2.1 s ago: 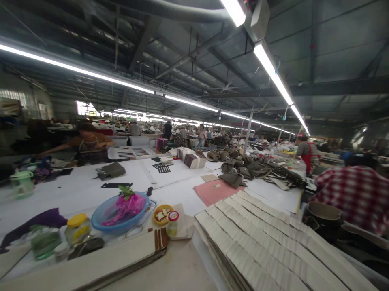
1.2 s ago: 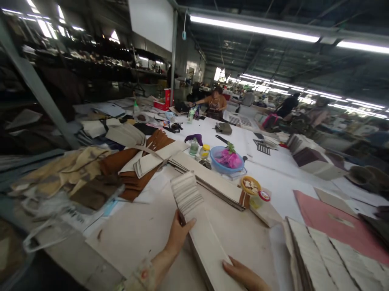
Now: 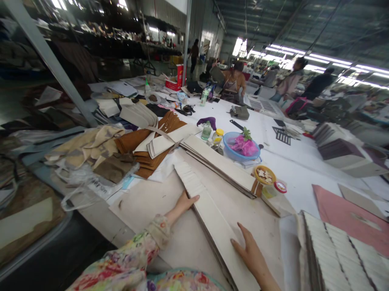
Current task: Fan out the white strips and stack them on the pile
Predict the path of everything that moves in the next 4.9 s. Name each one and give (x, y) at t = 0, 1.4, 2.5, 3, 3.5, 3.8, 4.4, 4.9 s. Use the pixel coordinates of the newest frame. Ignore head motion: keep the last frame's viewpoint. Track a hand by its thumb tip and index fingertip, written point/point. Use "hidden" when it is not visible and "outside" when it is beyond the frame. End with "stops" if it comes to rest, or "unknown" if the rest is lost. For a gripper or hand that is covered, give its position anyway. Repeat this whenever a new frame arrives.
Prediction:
bunch of white strips: (215, 225) (211, 216) (211, 216) (211, 214) (211, 214) (210, 213) (208, 212) (208, 211)
left hand: (201, 196)/(195, 188) (192, 197)/(195, 192) (192, 188)/(192, 190) (192, 188)/(190, 185) (191, 186)/(189, 187) (190, 185)/(189, 186) (185, 179)/(185, 180) (186, 179)/(184, 180)
right hand: (233, 237)/(237, 224) (211, 233)/(215, 216) (212, 235)/(216, 217) (212, 235)/(216, 217) stops

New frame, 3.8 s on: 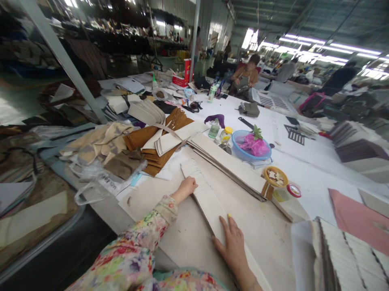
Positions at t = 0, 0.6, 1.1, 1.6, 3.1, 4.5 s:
left hand: (196, 186)/(195, 186) (191, 179)/(191, 179) (193, 179)/(190, 180) (193, 177)/(193, 179) (193, 184)/(193, 182) (191, 177)/(191, 177)
right hand: (217, 236)/(222, 219) (217, 237)/(222, 219) (216, 237)/(221, 219) (216, 237)/(222, 219) (222, 221)/(225, 215) (223, 221)/(225, 215)

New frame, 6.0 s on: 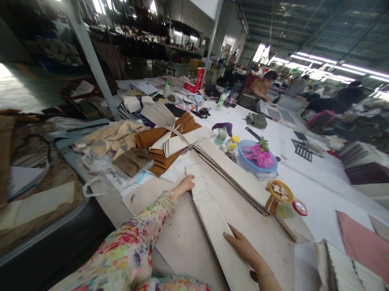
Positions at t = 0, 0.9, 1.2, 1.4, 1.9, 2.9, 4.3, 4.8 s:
bunch of white strips: (216, 225) (214, 223) (213, 222) (212, 222) (212, 220) (212, 219) stops
left hand: (193, 186)/(194, 179) (190, 181)/(190, 177) (191, 178)/(191, 178) (191, 178)/(191, 178) (190, 177)/(190, 177) (191, 179)/(191, 180) (191, 171)/(190, 171) (191, 171)/(190, 168)
right hand: (226, 233)/(225, 223) (224, 231)/(226, 225) (225, 231)/(227, 225) (225, 231)/(227, 225) (224, 228)/(226, 223) (225, 228)/(227, 222) (223, 223)/(223, 218) (222, 223)/(224, 218)

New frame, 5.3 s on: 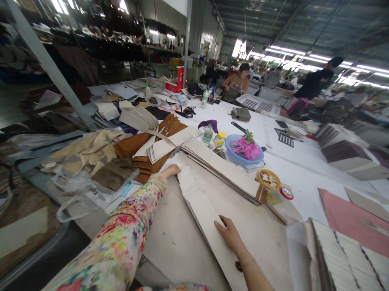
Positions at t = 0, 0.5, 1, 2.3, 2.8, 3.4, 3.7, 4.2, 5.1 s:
left hand: (183, 170)/(180, 171) (185, 196)/(185, 195) (192, 195)/(191, 196) (192, 209)/(190, 210) (199, 216)/(196, 226) (191, 201)/(188, 208) (191, 190)/(191, 190) (192, 191)/(192, 192) (190, 189)/(187, 183)

